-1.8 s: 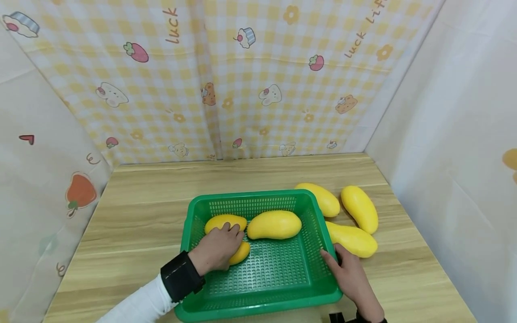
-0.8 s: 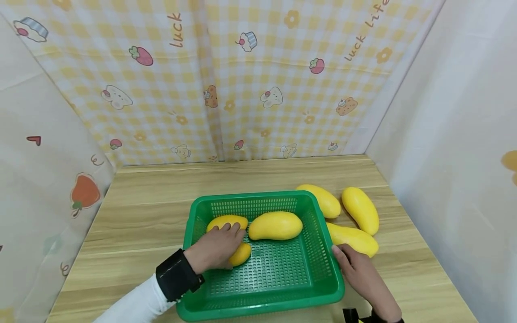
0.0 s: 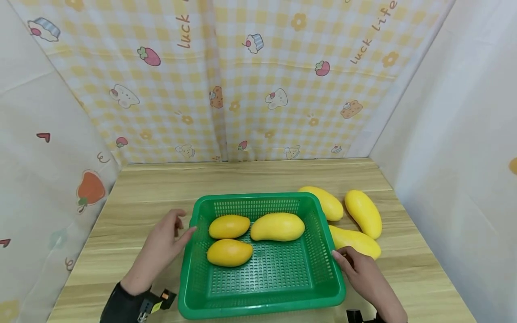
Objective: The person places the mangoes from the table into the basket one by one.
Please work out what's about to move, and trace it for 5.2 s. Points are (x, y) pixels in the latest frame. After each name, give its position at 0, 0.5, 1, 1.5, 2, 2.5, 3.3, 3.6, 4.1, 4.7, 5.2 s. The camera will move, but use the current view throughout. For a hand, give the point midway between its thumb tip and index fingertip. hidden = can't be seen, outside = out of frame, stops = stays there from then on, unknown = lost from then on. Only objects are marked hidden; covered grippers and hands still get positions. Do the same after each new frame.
large yellow mango: (324, 203) (324, 203) (324, 203) (324, 203) (324, 203) (324, 203) (323, 202) (322, 203) (323, 185) (307, 186) (283, 197)
left hand: (188, 223) (193, 244) (191, 245) (180, 242) stops
right hand: (332, 255) (328, 260) (329, 260) (322, 254) (338, 202) (325, 194) (317, 201) (317, 201) (323, 184) (309, 186) (285, 200)

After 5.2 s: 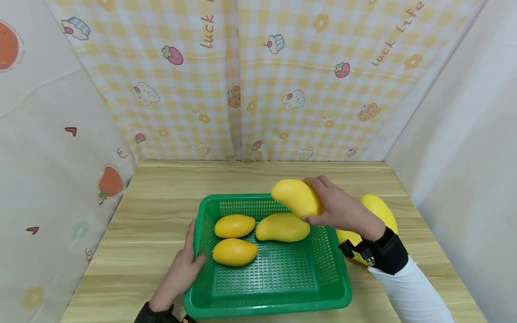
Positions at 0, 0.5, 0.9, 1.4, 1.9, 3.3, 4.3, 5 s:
large yellow mango: (299, 199) (282, 226) (282, 238) (284, 252) (283, 254) stops
right hand: (300, 202) (283, 226) (283, 239) (283, 253) (280, 257) (279, 260) (295, 242) (347, 225)

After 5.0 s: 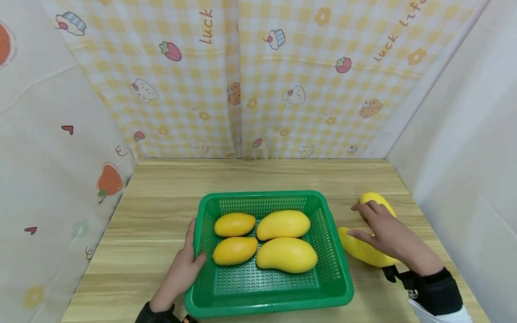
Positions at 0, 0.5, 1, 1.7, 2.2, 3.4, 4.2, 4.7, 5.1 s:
long yellow mango: (368, 248) (368, 248) (366, 246) (363, 247) (364, 235) (333, 229) (303, 268) (297, 276) (297, 278)
right hand: (349, 224) (358, 237) (357, 249) (357, 248) (360, 234) (327, 228) (297, 254) (295, 274) (292, 279)

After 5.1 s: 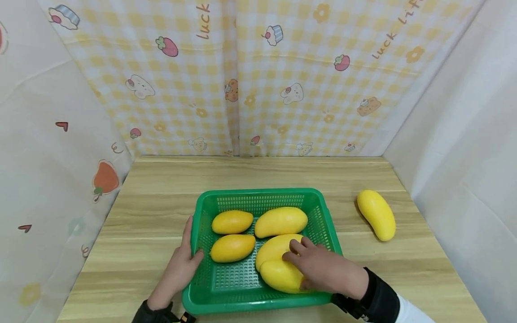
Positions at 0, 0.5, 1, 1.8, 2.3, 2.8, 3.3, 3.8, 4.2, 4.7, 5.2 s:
large curved yellow mango: (377, 214) (377, 214) (377, 214) (377, 214) (377, 214) (377, 214) (377, 214) (376, 214) (376, 213) (373, 214) (365, 198)
right hand: (290, 277) (288, 281) (289, 277) (295, 279) (312, 253) (345, 211) (366, 200) (376, 201) (375, 205) (372, 205) (362, 190)

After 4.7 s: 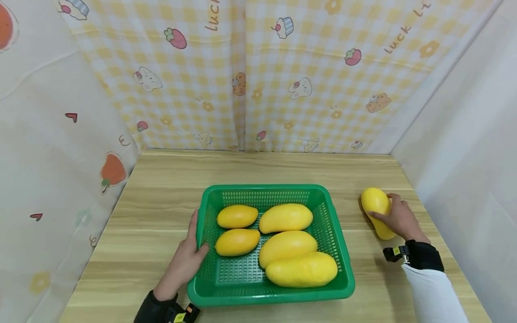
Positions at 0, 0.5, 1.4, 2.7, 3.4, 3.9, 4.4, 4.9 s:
large curved yellow mango: (380, 213) (372, 196) (329, 194) (272, 213) (243, 242) (236, 253) (235, 264) (240, 273)
right hand: (379, 204) (369, 188) (325, 189) (266, 211) (236, 239) (228, 252) (225, 264) (229, 275)

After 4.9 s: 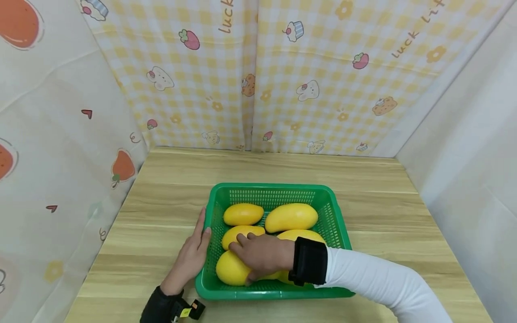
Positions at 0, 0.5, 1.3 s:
right hand: (236, 271) (233, 265) (280, 242)

